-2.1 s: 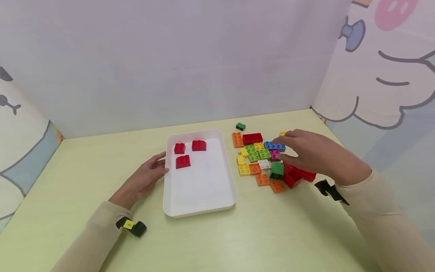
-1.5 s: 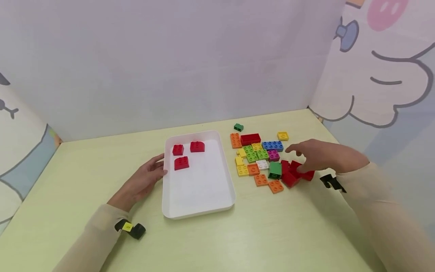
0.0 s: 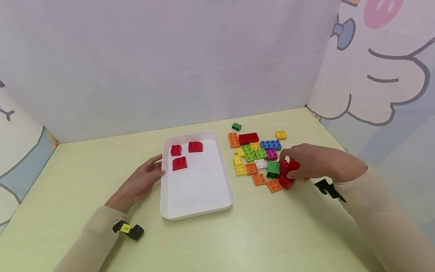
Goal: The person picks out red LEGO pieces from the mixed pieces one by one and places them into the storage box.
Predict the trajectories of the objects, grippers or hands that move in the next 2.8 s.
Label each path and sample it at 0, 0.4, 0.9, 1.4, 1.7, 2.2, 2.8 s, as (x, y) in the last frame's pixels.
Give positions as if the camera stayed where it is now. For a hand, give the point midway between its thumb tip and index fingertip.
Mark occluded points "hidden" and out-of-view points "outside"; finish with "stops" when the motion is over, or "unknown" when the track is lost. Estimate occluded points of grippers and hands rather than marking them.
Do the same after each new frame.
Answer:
tall red brick: (287, 180) (286, 180) (286, 180) (295, 158) (293, 158) (265, 140) (243, 135)
right hand: (288, 170) (286, 180) (287, 183) (296, 163) (294, 162) (267, 145) (244, 139)

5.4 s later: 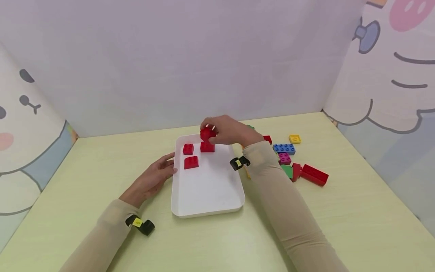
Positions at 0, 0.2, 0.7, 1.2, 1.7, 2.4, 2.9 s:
tall red brick: (207, 134) (206, 140) (206, 151) (205, 156) stops
right hand: (211, 136) (210, 140) (210, 151) (209, 157) (209, 158) (209, 153) (202, 141)

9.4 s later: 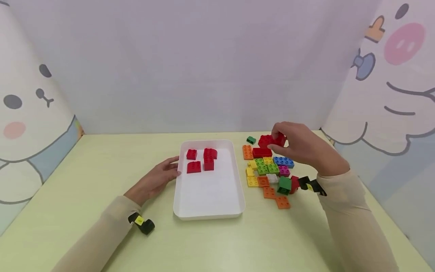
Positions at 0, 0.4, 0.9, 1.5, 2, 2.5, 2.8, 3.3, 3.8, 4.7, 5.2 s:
long red 2x4 brick: (271, 141) (259, 137) (244, 132) (223, 129) (209, 135) (206, 152) (202, 157) (195, 173) (194, 180) stops
right hand: (275, 146) (264, 144) (249, 139) (230, 137) (217, 142) (207, 153) (205, 161) (198, 176) (198, 181) (199, 164) (222, 153)

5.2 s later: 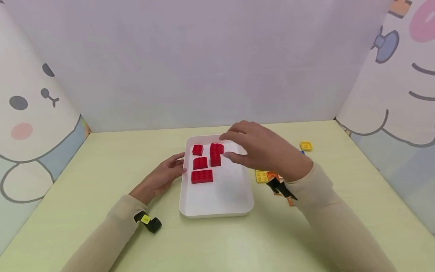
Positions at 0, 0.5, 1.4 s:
right hand: (229, 150) (243, 151) (272, 156)

